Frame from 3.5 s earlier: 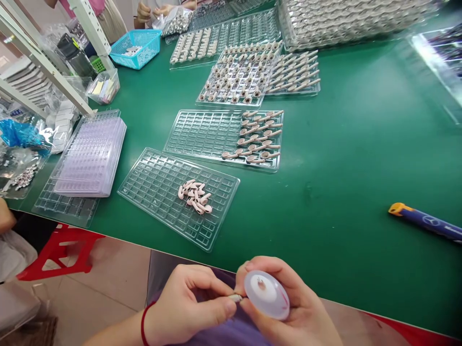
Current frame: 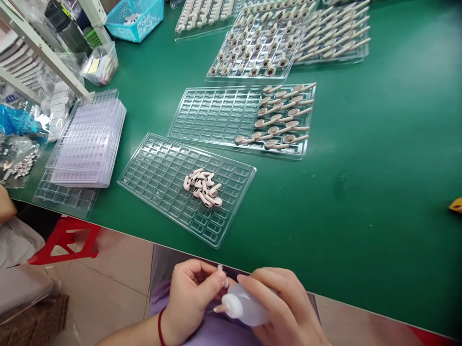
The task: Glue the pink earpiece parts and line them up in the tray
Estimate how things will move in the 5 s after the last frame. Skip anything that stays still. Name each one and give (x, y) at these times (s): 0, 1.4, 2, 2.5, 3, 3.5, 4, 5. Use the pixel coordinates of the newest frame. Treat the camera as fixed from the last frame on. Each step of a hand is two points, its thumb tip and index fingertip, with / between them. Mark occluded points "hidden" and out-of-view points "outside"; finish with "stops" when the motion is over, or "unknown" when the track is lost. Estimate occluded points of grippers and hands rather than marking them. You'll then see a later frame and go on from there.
translucent glue bottle: (247, 306) (301, 318) (354, 286) (414, 335) (347, 331) (370, 330) outside (350, 335)
pink earpiece part: (222, 275) (221, 277) (235, 265) (246, 270) (252, 280) (251, 279) (254, 279) (261, 291)
left hand: (230, 271)/(226, 283) (216, 282)/(222, 275) (233, 269)/(237, 271) (238, 269)/(246, 273) (247, 279)/(252, 285) (246, 277)/(249, 283) (250, 279)/(252, 285) (256, 289)/(258, 291)
right hand: (254, 288)/(236, 285) (273, 294)/(277, 281) (302, 268)/(322, 251) (336, 303)/(349, 284) (290, 305)/(308, 288) (300, 298)/(329, 291) (289, 313)/(319, 307) (287, 304)/(310, 290)

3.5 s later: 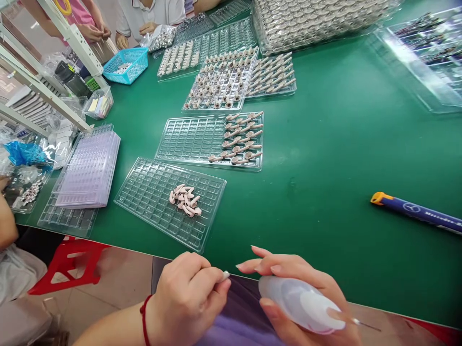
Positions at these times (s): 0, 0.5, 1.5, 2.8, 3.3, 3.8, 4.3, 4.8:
translucent glue bottle: (302, 304) (288, 318) (293, 311) (317, 287) (332, 267) (326, 262) (316, 251) (268, 259)
pink earpiece part: (224, 276) (227, 276) (232, 285) (225, 248) (213, 149) stops
pink earpiece part: hidden hidden hidden hidden hidden hidden (187, 192) (198, 256)
left hand: (221, 275)/(224, 280) (223, 276)/(227, 282) (228, 284)/(230, 286) (218, 245)/(226, 252) (209, 148)/(214, 148) (199, 168)/(193, 173) (183, 191)/(180, 194) (201, 261)/(201, 260)
right hand: (263, 288)/(270, 275) (254, 302)/(260, 287) (256, 296)/(260, 277) (267, 266)/(286, 259) (285, 252)/(308, 244) (284, 253)/(302, 241) (281, 250)/(287, 231) (251, 268)/(259, 239)

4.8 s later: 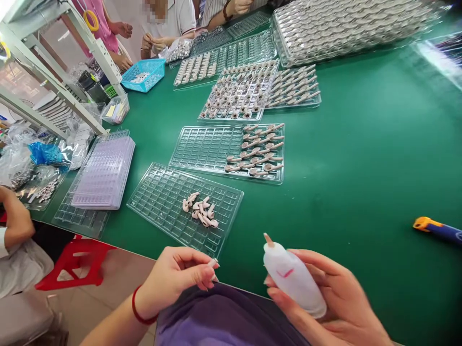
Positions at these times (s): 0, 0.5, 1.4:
translucent glue bottle: (293, 279) (272, 304) (276, 312)
pink earpiece part: (214, 267) (238, 309) (238, 314)
left hand: (219, 273)/(216, 271) (243, 321)/(242, 326) (246, 326)/(244, 334)
right hand: (273, 286)/(282, 256) (247, 307)/(249, 287) (244, 309)/(252, 292)

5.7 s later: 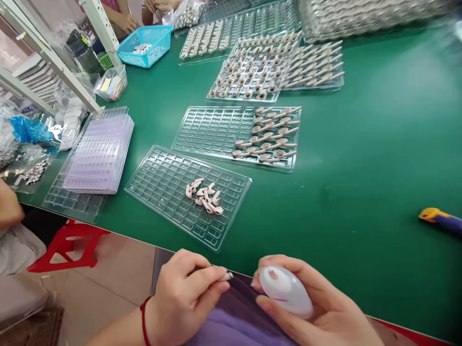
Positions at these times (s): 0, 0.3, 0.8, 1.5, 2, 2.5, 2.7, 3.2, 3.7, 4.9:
translucent glue bottle: (286, 291) (307, 317) (330, 336) (329, 342) outside outside (339, 344) outside outside (318, 306)
pink earpiece part: (227, 277) (252, 304) (261, 316) (261, 315) (264, 319) (265, 319) (266, 320) (268, 318) (268, 320) (276, 322)
left hand: (220, 281)/(225, 272) (245, 309)/(249, 299) (256, 321)/(260, 311) (257, 322)/(260, 311) (260, 321)/(263, 312) (264, 325)/(265, 315) (264, 326)/(266, 316) (259, 320)/(271, 316) (259, 320)/(271, 315) (258, 309)/(273, 311)
right hand: (260, 290)/(267, 274) (267, 303)/(282, 292) (279, 315)/(298, 305) (278, 315)/(300, 309) (281, 318)/(304, 318) (280, 316)/(302, 312) (281, 315)/(302, 310) (280, 318)/(305, 313) (283, 322)/(311, 319) (287, 312)/(284, 286)

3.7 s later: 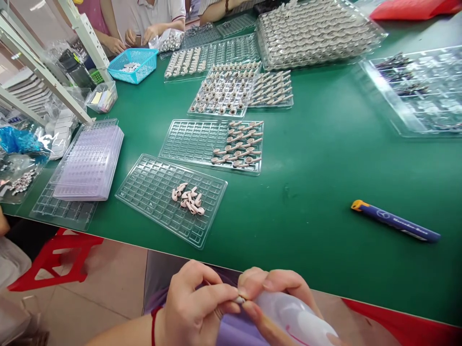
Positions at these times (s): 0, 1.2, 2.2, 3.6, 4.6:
translucent glue bottle: (296, 320) (277, 285) (278, 285) (302, 258) (325, 243)
pink earpiece part: (240, 301) (245, 302) (243, 295) (222, 275) (214, 141)
left hand: (232, 301)/(242, 297) (231, 293)/(242, 292) (227, 292)/(241, 287) (222, 259)/(227, 270) (210, 140)/(218, 144)
right hand: (252, 302)/(270, 295) (254, 292)/(253, 273) (248, 283)/(253, 273) (266, 252)/(284, 242) (285, 239)/(304, 230)

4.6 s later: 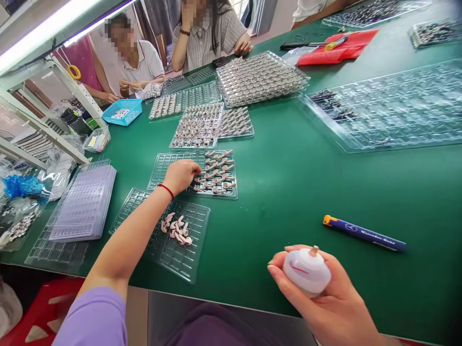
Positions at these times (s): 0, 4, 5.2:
translucent glue bottle: (307, 270) outside outside
pink earpiece part: hidden (205, 320) (210, 330)
left hand: (194, 172)/(201, 175) (208, 327)/(208, 327) (211, 324)/(216, 337)
right hand: (271, 269)/(287, 257) (222, 333)/(216, 329) (224, 334)/(217, 321)

